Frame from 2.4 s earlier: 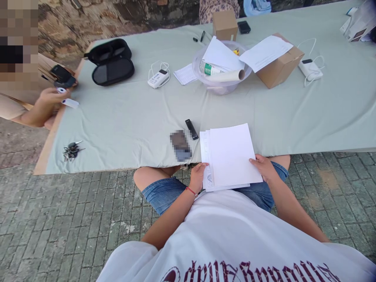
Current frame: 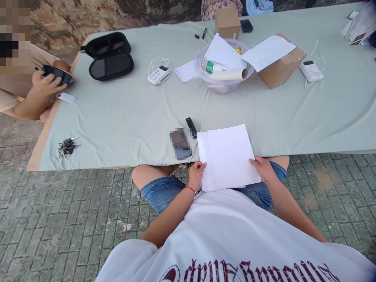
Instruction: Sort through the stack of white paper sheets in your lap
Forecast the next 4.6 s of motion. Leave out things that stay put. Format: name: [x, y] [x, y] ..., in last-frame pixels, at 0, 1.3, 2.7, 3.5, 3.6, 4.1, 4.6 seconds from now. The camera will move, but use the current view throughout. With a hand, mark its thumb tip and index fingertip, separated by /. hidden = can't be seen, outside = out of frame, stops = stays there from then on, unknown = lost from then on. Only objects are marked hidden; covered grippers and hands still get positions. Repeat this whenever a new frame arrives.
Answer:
stack of white paper sheets: [227, 157] [220, 159] stops
left hand: [207, 163]/[204, 166] [204, 162]/[202, 163] [200, 164]/[201, 168] [206, 165]/[206, 165] [207, 164]/[206, 164] [210, 166]/[213, 166] [214, 167]/[215, 166]
right hand: [249, 160]/[249, 162] [262, 154]/[259, 155] [238, 159]/[238, 163] [240, 162]/[238, 164] [238, 162]/[237, 164] [236, 168]/[234, 163] [234, 162]/[233, 162]

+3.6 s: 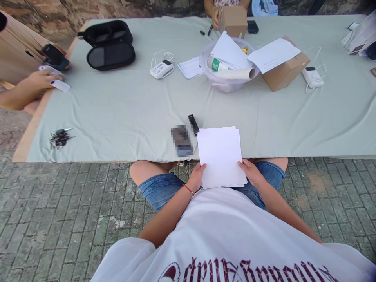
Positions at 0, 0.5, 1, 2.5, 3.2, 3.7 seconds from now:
stack of white paper sheets: [222, 157] [223, 160] [223, 158] [236, 139] [225, 155] [228, 160]
left hand: [207, 163]/[206, 163] [211, 165]/[213, 165] [215, 166]/[216, 165] [219, 145]/[220, 130] [212, 152]/[214, 152] [217, 159]/[217, 155]
right hand: [238, 162]/[237, 164] [237, 168]/[234, 163] [235, 162]/[233, 161] [244, 139]/[239, 133] [240, 153]/[236, 150] [243, 159]/[239, 157]

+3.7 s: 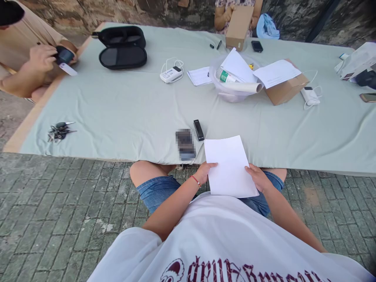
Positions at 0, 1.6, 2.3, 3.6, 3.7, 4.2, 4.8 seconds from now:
stack of white paper sheets: [229, 167] [234, 158] [236, 156] [234, 158] stops
left hand: [219, 164]/[219, 161] [207, 138]/[213, 137] [210, 139]/[217, 136] [204, 138]/[204, 139] [202, 136]/[204, 139] [209, 144]/[206, 141] [211, 142]/[217, 140]

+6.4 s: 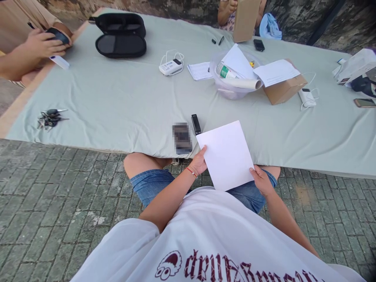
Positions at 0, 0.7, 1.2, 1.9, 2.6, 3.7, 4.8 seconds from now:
left hand: [207, 145]/[214, 146] [216, 145]/[221, 147] [216, 145]/[221, 148] [212, 143]/[218, 146] [213, 145]/[217, 146] [204, 139]/[205, 138] [201, 140]/[201, 140]
right hand: [251, 168]/[247, 165] [216, 134]/[213, 132] [216, 133]/[216, 137] [258, 119]/[251, 120] [237, 145]/[235, 146] [238, 143]/[236, 147] [237, 135]/[244, 138]

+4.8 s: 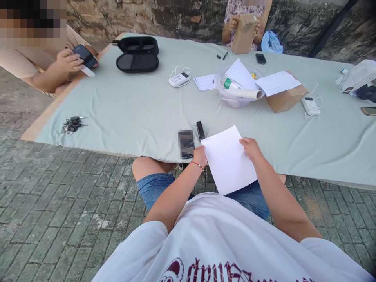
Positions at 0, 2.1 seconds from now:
left hand: [205, 146]/[205, 145] [215, 149]/[214, 151]
right hand: [240, 141]/[247, 145] [243, 134]/[241, 134]

